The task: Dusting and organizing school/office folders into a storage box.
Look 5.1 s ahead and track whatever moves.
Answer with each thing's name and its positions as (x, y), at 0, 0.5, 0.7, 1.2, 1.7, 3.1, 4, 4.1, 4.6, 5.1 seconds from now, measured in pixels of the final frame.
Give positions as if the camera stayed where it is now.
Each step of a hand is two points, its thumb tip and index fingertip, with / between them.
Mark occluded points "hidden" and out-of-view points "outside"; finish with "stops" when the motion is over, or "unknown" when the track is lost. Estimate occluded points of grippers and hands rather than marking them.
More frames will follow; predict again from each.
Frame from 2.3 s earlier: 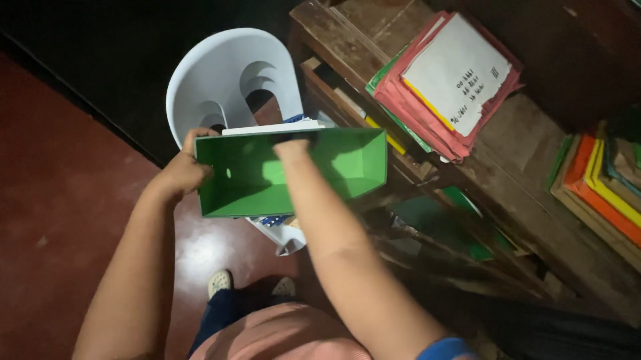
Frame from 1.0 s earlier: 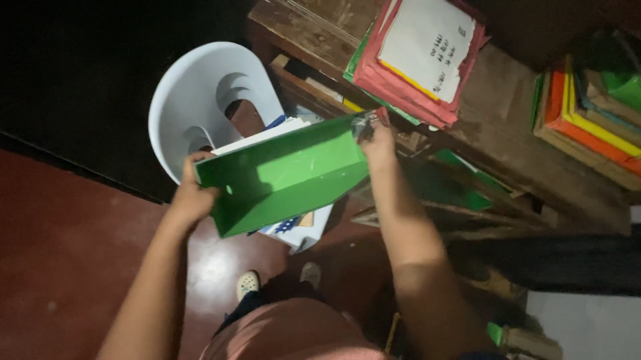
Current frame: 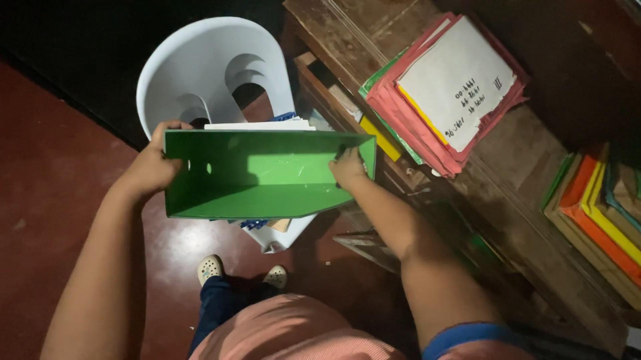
green file storage box: (266, 174) (266, 172) (267, 170) (269, 172) (272, 176) (250, 169) (238, 173) (240, 169) (242, 168) (262, 166)
dark red patterned dust cloth: (346, 154) (349, 149) (350, 153) (357, 165) (397, 161) (223, 150) (255, 167) (201, 174) (353, 157) (217, 139)
left hand: (184, 165)/(188, 126) (183, 167)/(186, 129) (186, 164)/(188, 125) (185, 164)/(189, 127) (186, 170)/(188, 135) (199, 191)/(176, 161) (186, 190)/(168, 143) (178, 178)/(167, 145) (193, 177)/(180, 145) (202, 179)/(213, 146)
right hand: (339, 167)/(339, 167) (342, 165)/(343, 161) (338, 164)/(340, 164) (357, 167)/(355, 168) (397, 168)/(401, 151) (206, 165)/(212, 157) (247, 191)/(254, 164) (197, 203)/(200, 176) (338, 164)/(355, 153) (227, 168)/(227, 140)

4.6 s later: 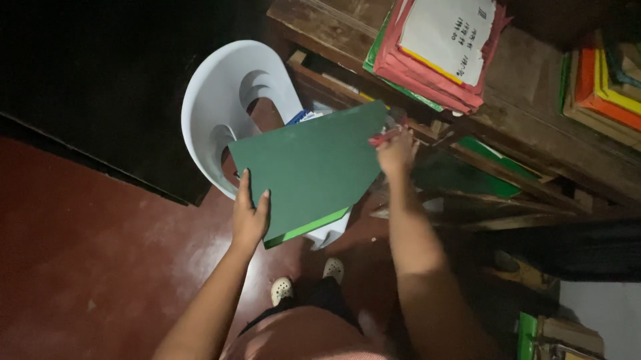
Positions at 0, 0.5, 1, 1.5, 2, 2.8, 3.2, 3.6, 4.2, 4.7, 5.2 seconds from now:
green file storage box: (306, 172) (322, 164) (324, 168) (313, 165) (331, 155) (317, 172) (323, 172) (316, 174) (313, 172) (320, 174) (323, 175)
dark red patterned dust cloth: (389, 130) (276, 154) (383, 112) (315, 156) (279, 175) (256, 199) (250, 161) (242, 188) (285, 150) (321, 158) (404, 155)
left hand: (268, 194)/(247, 170) (275, 193)/(277, 161) (276, 197)/(276, 168) (259, 187)/(235, 176) (294, 177)/(273, 152) (257, 201)/(263, 196) (247, 165)/(234, 147) (244, 185)/(242, 183) (323, 185)/(307, 150) (306, 173)/(295, 140) (296, 242)/(292, 196)
right hand: (378, 141)/(389, 126) (293, 176)/(284, 152) (386, 118)/(389, 116) (315, 171)/(316, 139) (297, 178)/(271, 135) (300, 158)/(297, 139) (297, 159)/(294, 140) (296, 163)/(297, 143) (319, 151)/(306, 141) (323, 165)/(320, 145) (405, 138)/(396, 143)

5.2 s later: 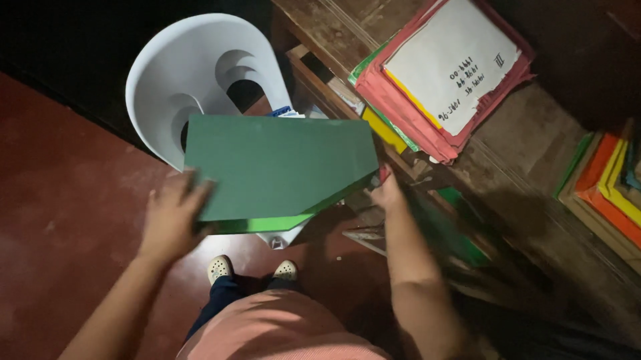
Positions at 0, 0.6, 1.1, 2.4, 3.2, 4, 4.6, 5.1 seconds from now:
green file storage box: (277, 172) (260, 154) (253, 147) (240, 141) (234, 143) (236, 118) (254, 163) (256, 160)
dark red patterned dust cloth: (380, 177) (382, 142) (338, 122) (310, 138) (333, 105) (289, 157) (308, 140) (323, 166)
left hand: (212, 232)/(219, 183) (134, 167)/(143, 144) (163, 133)/(165, 136) (165, 139)/(146, 158) (164, 136)/(146, 157) (123, 112)/(130, 129) (167, 141)/(172, 151) (156, 141)/(161, 156)
right hand: (385, 159)/(376, 162) (393, 126)/(392, 131) (349, 117)/(351, 107) (300, 135)/(329, 129) (334, 100)/(347, 98) (285, 152)/(296, 146) (315, 140)/(328, 123) (323, 161)/(319, 157)

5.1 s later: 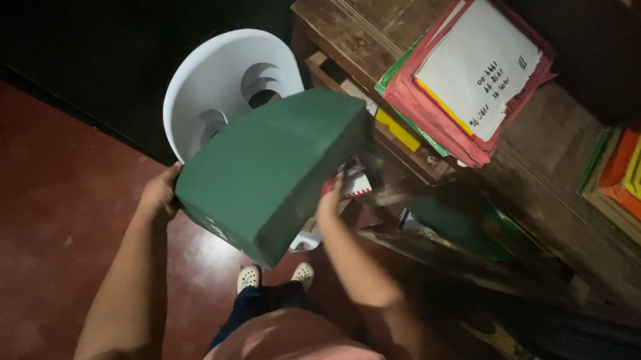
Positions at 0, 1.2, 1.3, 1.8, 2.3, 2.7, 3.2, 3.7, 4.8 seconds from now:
green file storage box: (272, 172) (229, 137) (241, 138) (272, 148) (262, 147) (283, 142) stops
dark red patterned dust cloth: (340, 177) (293, 188) (291, 190) (352, 179) (335, 178) (439, 130) (488, 99) (494, 108) (427, 65)
worn red envelope with white label: (473, 76) (473, 76) (473, 76) (473, 76) (473, 76) (473, 76) (500, 75) (493, 76) (455, 100)
left hand: (177, 157)/(180, 171) (226, 141)/(199, 158) (230, 161)/(205, 167) (218, 187)/(206, 176) (223, 188)/(220, 167) (321, 163)/(326, 146) (434, 82)/(413, 65) (433, 91)/(414, 73) (386, 95)/(362, 95)
right hand: (340, 171)/(336, 167) (302, 207)/(301, 191) (300, 210)/(299, 194) (354, 177)/(368, 170) (329, 158)/(347, 142) (432, 138)/(456, 115) (476, 124)/(487, 109) (482, 125)/(497, 115) (426, 92)/(422, 67)

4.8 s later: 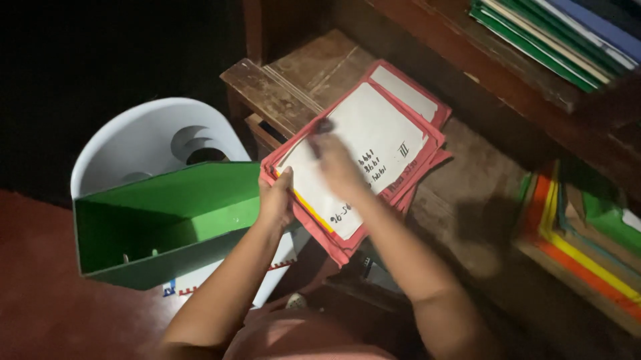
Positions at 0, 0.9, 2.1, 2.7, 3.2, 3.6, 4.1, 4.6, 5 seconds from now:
dark red patterned dust cloth: (322, 135) (306, 188) (392, 87) (391, 149) (312, 199) (324, 197) (399, 228) (407, 193) (430, 189)
worn red envelope with white label: (353, 163) (353, 165) (344, 167) (348, 165) (357, 156) (354, 148) (344, 155) (358, 147) (375, 163)
left hand: (288, 164)/(271, 162) (287, 170)/(280, 170) (283, 174)/(276, 169) (285, 165)/(299, 172) (284, 159)/(298, 183) (299, 170)/(300, 182) (297, 159)/(304, 167) (316, 196)/(266, 134) (352, 209)/(362, 177)
right hand: (325, 158)/(318, 137) (318, 223)/(305, 197) (381, 89)/(390, 83) (382, 164)/(393, 146) (307, 219)/(310, 194) (321, 219)/(322, 192) (416, 194)/(398, 180) (407, 163)/(415, 165) (432, 156)/(429, 162)

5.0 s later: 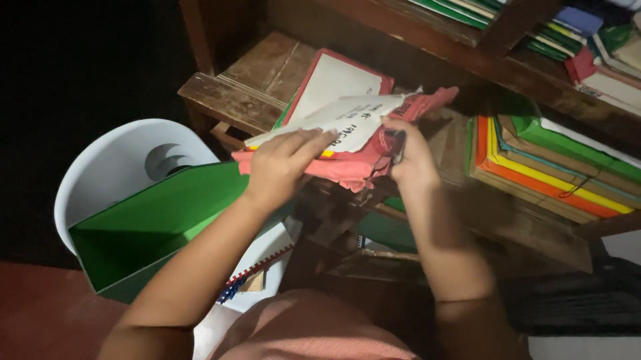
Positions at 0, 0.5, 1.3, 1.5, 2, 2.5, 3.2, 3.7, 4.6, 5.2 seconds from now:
dark red patterned dust cloth: (395, 146) (380, 116) (382, 135) (378, 162) (356, 168) (374, 121) (368, 100) (309, 162) (293, 187) (413, 146)
worn red envelope with white label: (343, 135) (332, 150) (322, 158) (327, 159) (327, 154) (326, 159) (323, 162) (330, 158) (332, 153) (330, 158)
left hand: (330, 165)/(332, 135) (296, 151)/(281, 147) (274, 160)/(265, 164) (273, 161)/(266, 164) (275, 161)/(264, 164) (276, 164)/(266, 164) (280, 169)/(267, 166) stops
right hand: (389, 116)/(388, 123) (382, 109)/(395, 95) (377, 132)/(384, 113) (364, 162)/(390, 139) (340, 176)/(360, 149) (380, 124)/(380, 111) (361, 94)/(371, 90) (317, 186)/(309, 162) (294, 213)/(294, 187) (422, 139)/(433, 135)

